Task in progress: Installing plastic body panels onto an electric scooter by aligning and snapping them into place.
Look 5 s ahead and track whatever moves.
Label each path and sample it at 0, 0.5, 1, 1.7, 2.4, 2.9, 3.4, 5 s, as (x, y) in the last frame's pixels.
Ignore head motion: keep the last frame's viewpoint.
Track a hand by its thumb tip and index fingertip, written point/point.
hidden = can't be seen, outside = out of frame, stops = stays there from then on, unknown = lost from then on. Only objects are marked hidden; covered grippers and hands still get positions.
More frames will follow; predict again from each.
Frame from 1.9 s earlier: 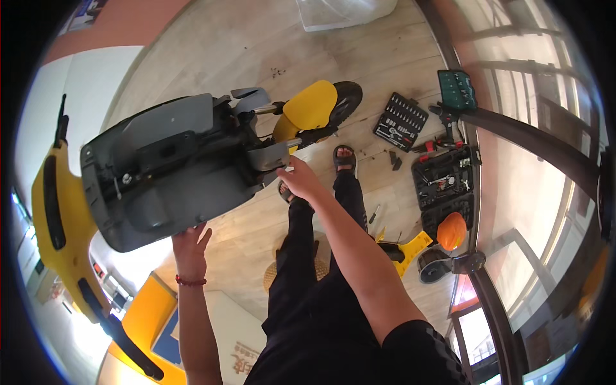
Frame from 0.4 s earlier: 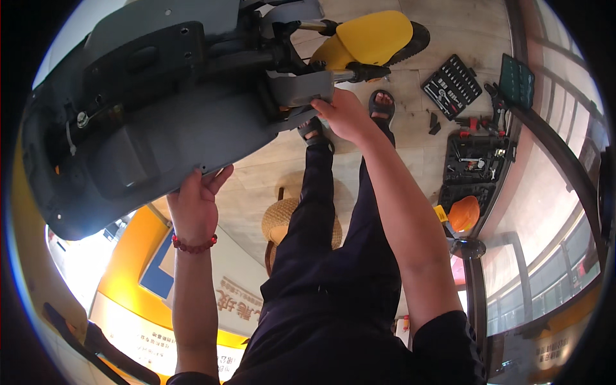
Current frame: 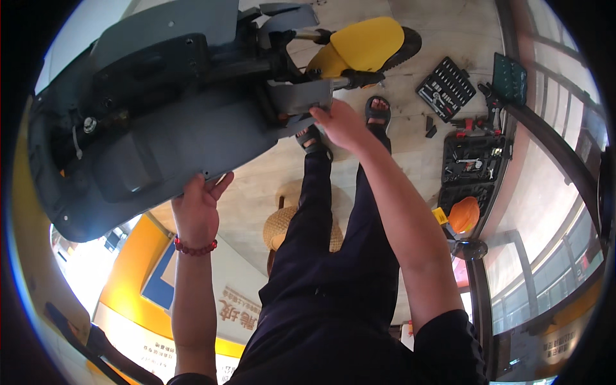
left hand: (197, 174)/(197, 156) (130, 217)/(118, 202) (105, 239)/(93, 208) (106, 241)/(92, 212) (112, 231)/(94, 200) (125, 199)/(103, 159) (143, 179)/(116, 148) (223, 214)/(223, 209)
right hand: (312, 113)/(316, 112) (325, 16)/(326, 21) (299, 9)/(295, 10) (293, 9)/(289, 10) (326, 98)/(333, 111) (347, 122)/(352, 116) (450, 213)/(449, 216) (347, 265)/(343, 266)

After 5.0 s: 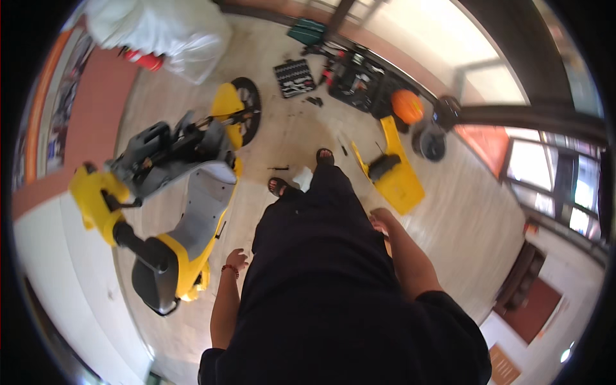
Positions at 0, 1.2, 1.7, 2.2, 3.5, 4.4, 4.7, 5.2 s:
yellow scooter front panel: (395, 178) (389, 189) (390, 187) (404, 171) (391, 151) (354, 80) (318, 48) (276, 14)
left hand: (249, 257)/(250, 256) (281, 209)/(279, 206) (284, 203)/(283, 201) (293, 220)/(291, 218) (372, 198)/(373, 193) (305, 122)/(312, 80) (229, 32)/outside unknown
right hand: (370, 212)/(369, 216) (398, 227)/(408, 229) (399, 225)/(399, 227) (411, 203)/(411, 202) (412, 188)/(405, 189) (422, 139)/(410, 145) (412, 130)/(398, 133) (391, 101)/(373, 96)

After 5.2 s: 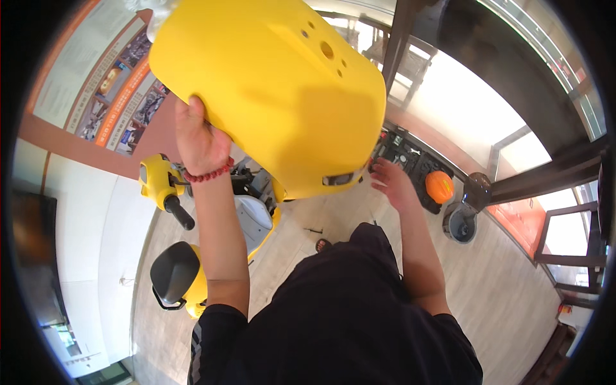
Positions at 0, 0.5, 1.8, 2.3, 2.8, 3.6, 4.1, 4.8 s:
yellow scooter front panel: (284, 96) (315, 110) (253, 65) (240, 116) (228, 149) (227, 168) (229, 174) (226, 174)
left hand: (190, 100)/(195, 74) (294, 117)/(299, 106) (249, 88)/(251, 86) (228, 140)/(228, 138) (219, 176)/(218, 175) (224, 200)/(223, 199) (230, 203)/(228, 204) (222, 202)/(221, 208)
right hand: (388, 163)/(378, 161) (388, 84)/(382, 87) (243, 47)/(247, 52) (211, 109)/(214, 113) (194, 147)/(207, 154) (197, 166)/(207, 171) (198, 171)/(207, 176) (196, 172)/(206, 175)

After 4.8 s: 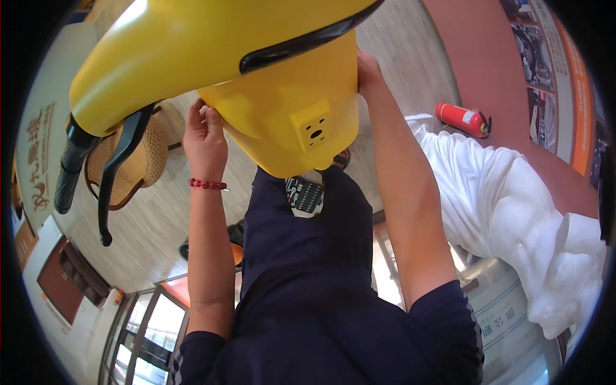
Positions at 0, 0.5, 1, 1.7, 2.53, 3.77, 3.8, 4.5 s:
yellow scooter front panel: (289, 111) (291, 109) (292, 107) (294, 99) (288, 93) (283, 88) (284, 89) (294, 107)
left hand: (211, 109)/(209, 97) (235, 93)/(197, 71) (255, 95)/(205, 60) (247, 85)/(209, 55) (241, 87)/(205, 65) (241, 73)/(221, 55) (243, 73)/(222, 55) (262, 78)/(246, 53)
right hand: (351, 42)/(339, 54) (349, 45)/(342, 56) (362, 56)/(358, 64) (333, 52)/(351, 32) (341, 137)/(326, 134) (332, 135)/(311, 127) (333, 135)/(312, 126) (335, 6)/(317, 6)

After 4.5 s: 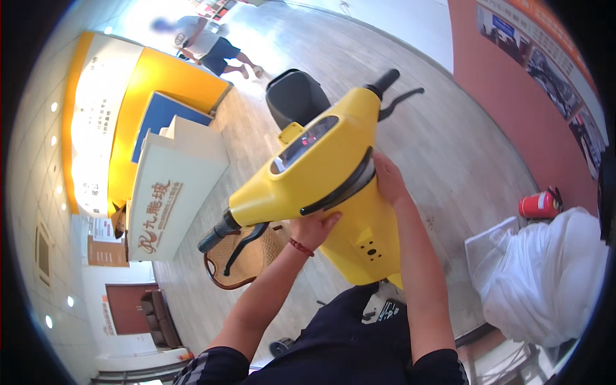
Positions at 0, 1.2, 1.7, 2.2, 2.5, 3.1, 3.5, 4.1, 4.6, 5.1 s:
yellow scooter front panel: (361, 236) (361, 233) (363, 236) (362, 231) (365, 228) (368, 221) (365, 225) (333, 245) (321, 248) (332, 252)
left hand: (337, 216)/(326, 199) (342, 214)/(332, 198) (335, 218)/(331, 206) (334, 221)/(333, 208) (334, 214)/(334, 207) (322, 216)/(318, 210) (319, 214)/(316, 205) (311, 215)/(312, 205) (314, 216)/(320, 204) (339, 225)/(343, 210)
right hand: (377, 156)/(369, 157) (352, 176)/(360, 187) (349, 186)/(357, 193) (363, 174)/(366, 178) (361, 171)/(365, 181) (367, 150)/(371, 168) (364, 150)/(368, 163) (324, 217)/(328, 209) (312, 206)/(315, 197) (331, 223)/(331, 203)

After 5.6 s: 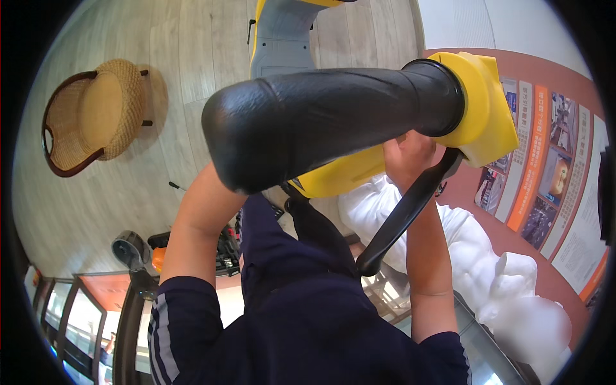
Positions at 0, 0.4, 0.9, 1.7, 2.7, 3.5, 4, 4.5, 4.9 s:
yellow scooter front panel: (342, 173) (329, 175) (344, 158) (342, 160) (343, 162) (330, 164) (323, 165) (323, 166) (329, 165)
left hand: (342, 130)/(345, 105) (329, 147)/(332, 115) (335, 141)/(337, 113) (344, 142)/(343, 112) (339, 127)/(337, 117) (282, 151)/(282, 141) (178, 238)/(179, 243) (186, 220)/(189, 220) (191, 238)/(192, 238)
right hand: (382, 127)/(390, 111) (380, 127)/(395, 108) (369, 103)/(373, 95) (347, 104)/(365, 107) (342, 103)/(364, 109) (345, 110)/(363, 116) (334, 114)/(350, 119) (332, 110)/(348, 116) (336, 107)/(354, 112)

